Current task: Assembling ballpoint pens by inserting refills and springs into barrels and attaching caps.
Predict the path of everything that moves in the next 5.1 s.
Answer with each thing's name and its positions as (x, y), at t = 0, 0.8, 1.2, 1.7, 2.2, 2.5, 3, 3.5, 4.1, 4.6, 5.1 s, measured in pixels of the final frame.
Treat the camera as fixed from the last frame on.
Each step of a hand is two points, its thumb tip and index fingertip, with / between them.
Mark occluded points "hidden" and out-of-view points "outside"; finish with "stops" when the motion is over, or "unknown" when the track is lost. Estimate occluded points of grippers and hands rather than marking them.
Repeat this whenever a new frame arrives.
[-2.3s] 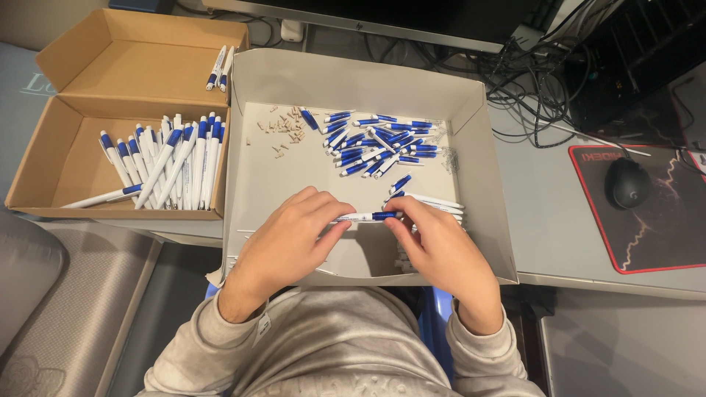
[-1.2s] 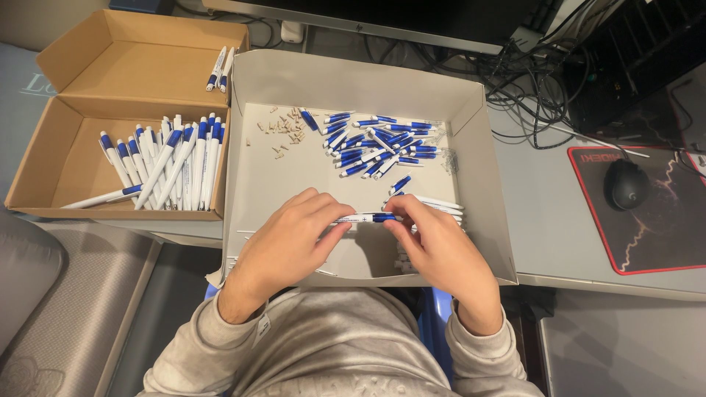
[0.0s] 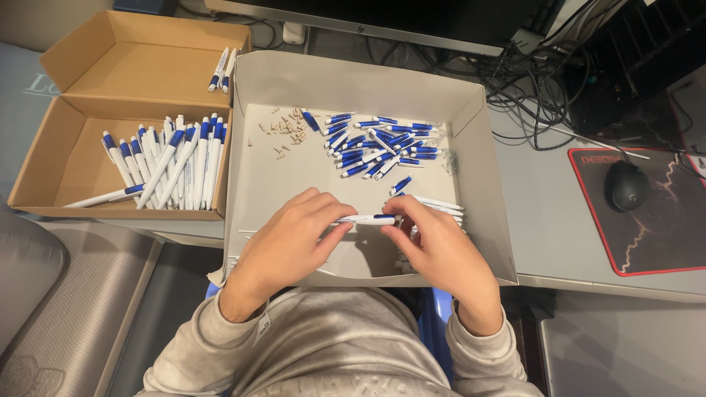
white pen with blue cap: (359, 219) (360, 220) (359, 219) (358, 218) (359, 220) (359, 223) (360, 220) (360, 221) (360, 226) (356, 215) (313, 238)
left hand: (347, 224)/(356, 217) (346, 225)/(356, 219) (346, 223)/(356, 219) (348, 223)/(356, 218) (346, 224)/(357, 219) (348, 225)/(358, 220) (347, 224)/(357, 220) (346, 224)/(356, 219) (348, 228)/(365, 223) (342, 219)/(356, 211) (304, 248)/(312, 225)
right hand: (391, 232)/(385, 212) (393, 227)/(384, 212) (393, 232)/(386, 211) (387, 229)/(382, 211) (391, 225)/(385, 215) (392, 220)/(386, 230) (391, 227)/(385, 217) (387, 228)/(385, 220) (388, 227)/(388, 239) (390, 227)/(385, 202) (388, 228)/(382, 208)

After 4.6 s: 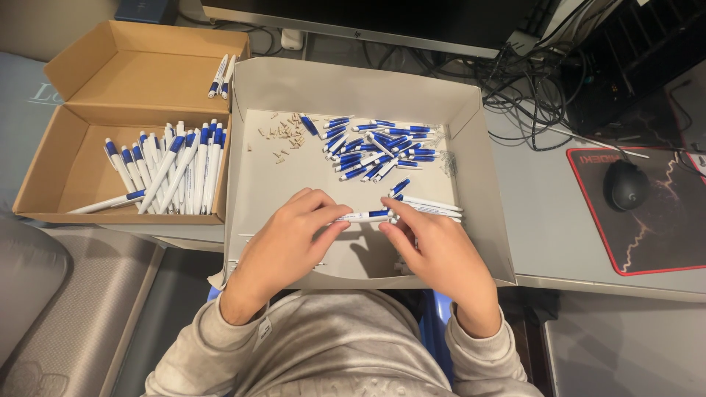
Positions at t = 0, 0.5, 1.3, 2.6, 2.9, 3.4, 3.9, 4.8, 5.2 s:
white pen with blue cap: (353, 217) (307, 240) (181, 148) (190, 147) stops
thin white ink refill: hidden hidden (280, 237) (290, 225) (308, 146) (312, 129) (315, 145) (320, 149) (320, 151)
left hand: (340, 222)/(354, 214) (300, 251)/(308, 228) (188, 150)/(178, 142) (277, 227)/(276, 225) (301, 152)/(296, 148) (303, 134)/(289, 140) (303, 148)/(294, 158) stops
right hand: (388, 229)/(383, 204) (386, 230)/(380, 210) (387, 231)/(382, 215) (387, 233)/(380, 215) (388, 233)/(381, 215) (449, 183)/(443, 166) (454, 169)/(454, 168) (453, 168)/(452, 168) (445, 172)/(445, 170)

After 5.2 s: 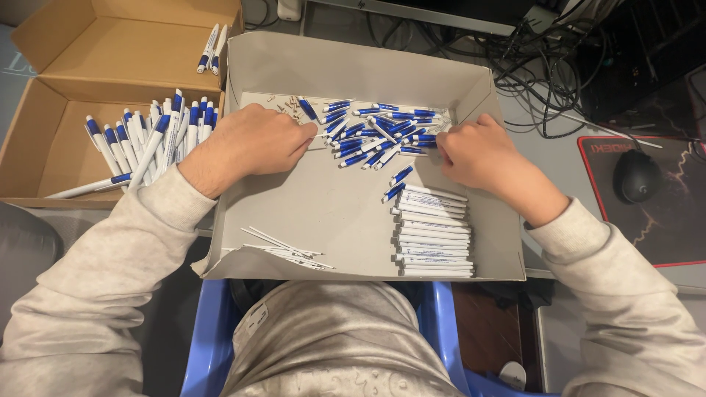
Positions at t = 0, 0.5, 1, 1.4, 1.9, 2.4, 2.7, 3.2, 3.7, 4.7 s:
thin white ink refill: (318, 136) (320, 117) (367, 184) (373, 195) (376, 199) (368, 195) (339, 187) (339, 188) (337, 196) (366, 197)
small metal spring: hidden (437, 143) (411, 182) (402, 196) (383, 197) (377, 191) (351, 181) (348, 184) (352, 190) hidden
white pen barrel: (436, 192) (436, 192) (436, 192) (436, 192) (436, 192) (436, 192) (436, 192) (430, 184) (429, 190) (383, 206)
left hand: (303, 136)/(294, 145) (306, 121)/(300, 133) (361, 195)/(344, 199) (359, 204)/(346, 205) (364, 204)/(354, 209) (351, 200)/(358, 200) (328, 192)/(337, 189) (323, 190)/(330, 196) (328, 200)/(331, 195) (365, 202)/(360, 196)
right hand: (450, 160)/(450, 157) (449, 146)/(439, 143) (439, 182)/(415, 182) (430, 197)/(407, 194) (392, 203)/(388, 200) (415, 157)/(414, 172) (434, 183)/(431, 184) (438, 188)/(436, 188) (426, 194)/(422, 184) (386, 209)/(372, 205)

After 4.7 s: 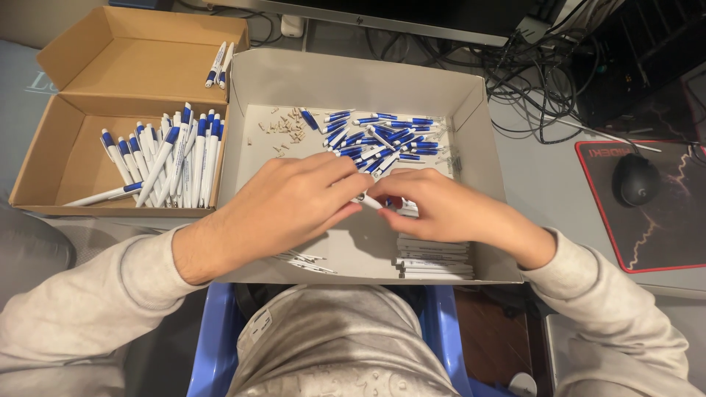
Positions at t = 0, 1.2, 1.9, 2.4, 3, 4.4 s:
small beige click piece: hidden hidden (301, 128) (367, 189) (385, 208) (381, 215)
left hand: (360, 201)/(356, 196) (272, 153)/(274, 147) (288, 151)/(287, 145) (355, 191)/(354, 197) (374, 208)/(377, 210) (374, 215)/(373, 219)
right hand: (382, 210)/(368, 206) (379, 222)/(373, 220) (377, 225)/(374, 222) (379, 225)/(373, 222) (376, 226)/(368, 221) (375, 227)/(379, 225)

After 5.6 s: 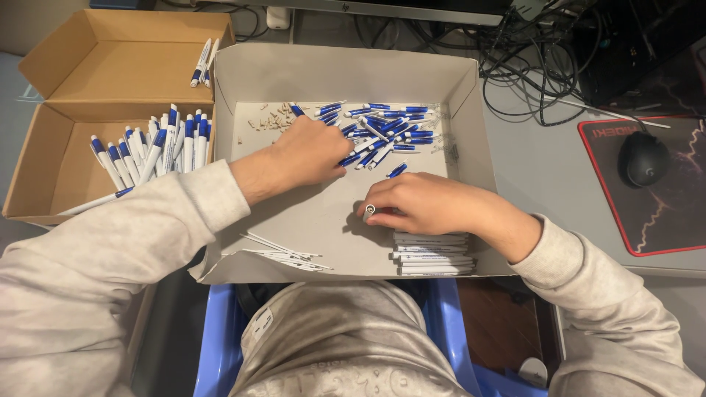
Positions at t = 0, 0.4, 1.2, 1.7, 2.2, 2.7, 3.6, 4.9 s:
white pen barrel: (368, 213) (370, 200) (375, 194) (376, 192) (377, 194) (374, 206) (381, 209) (384, 210)
small beige click piece: (370, 208) (371, 192) (361, 181) hidden hidden hidden hidden hidden
blue pen cap with white clip: (349, 150) (346, 151) (344, 164) (348, 169) (335, 196) (337, 209) (326, 214) (333, 215)
left hand: (339, 167)/(334, 156) (331, 150)/(334, 140) (330, 156)/(334, 152) (339, 164)/(336, 161) (330, 205)/(341, 202) (335, 220)/(328, 217) (321, 221)/(338, 207) (323, 224)/(336, 211)
right hand: (366, 218)/(364, 220) (370, 208)/(375, 212) (378, 202)/(400, 204) (375, 199)/(398, 203) (388, 193)/(387, 198) (383, 206)/(388, 208) (430, 209)/(411, 205) (429, 206)/(412, 205)

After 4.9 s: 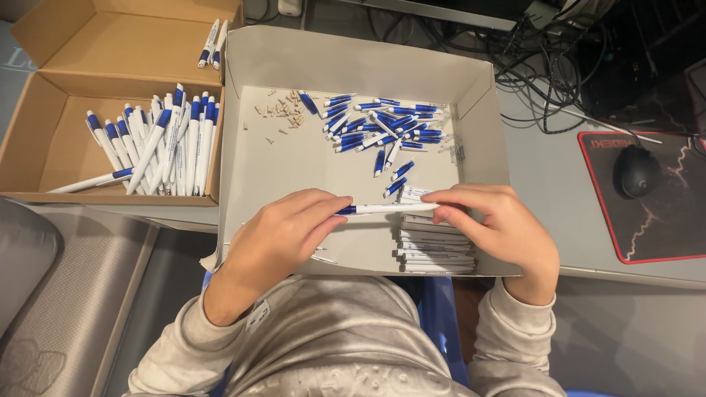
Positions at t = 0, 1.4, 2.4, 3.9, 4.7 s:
right hand: (441, 206)/(424, 204) (435, 219)/(423, 208) (438, 213)/(425, 221) (435, 224)/(428, 218) (435, 220)/(426, 223)

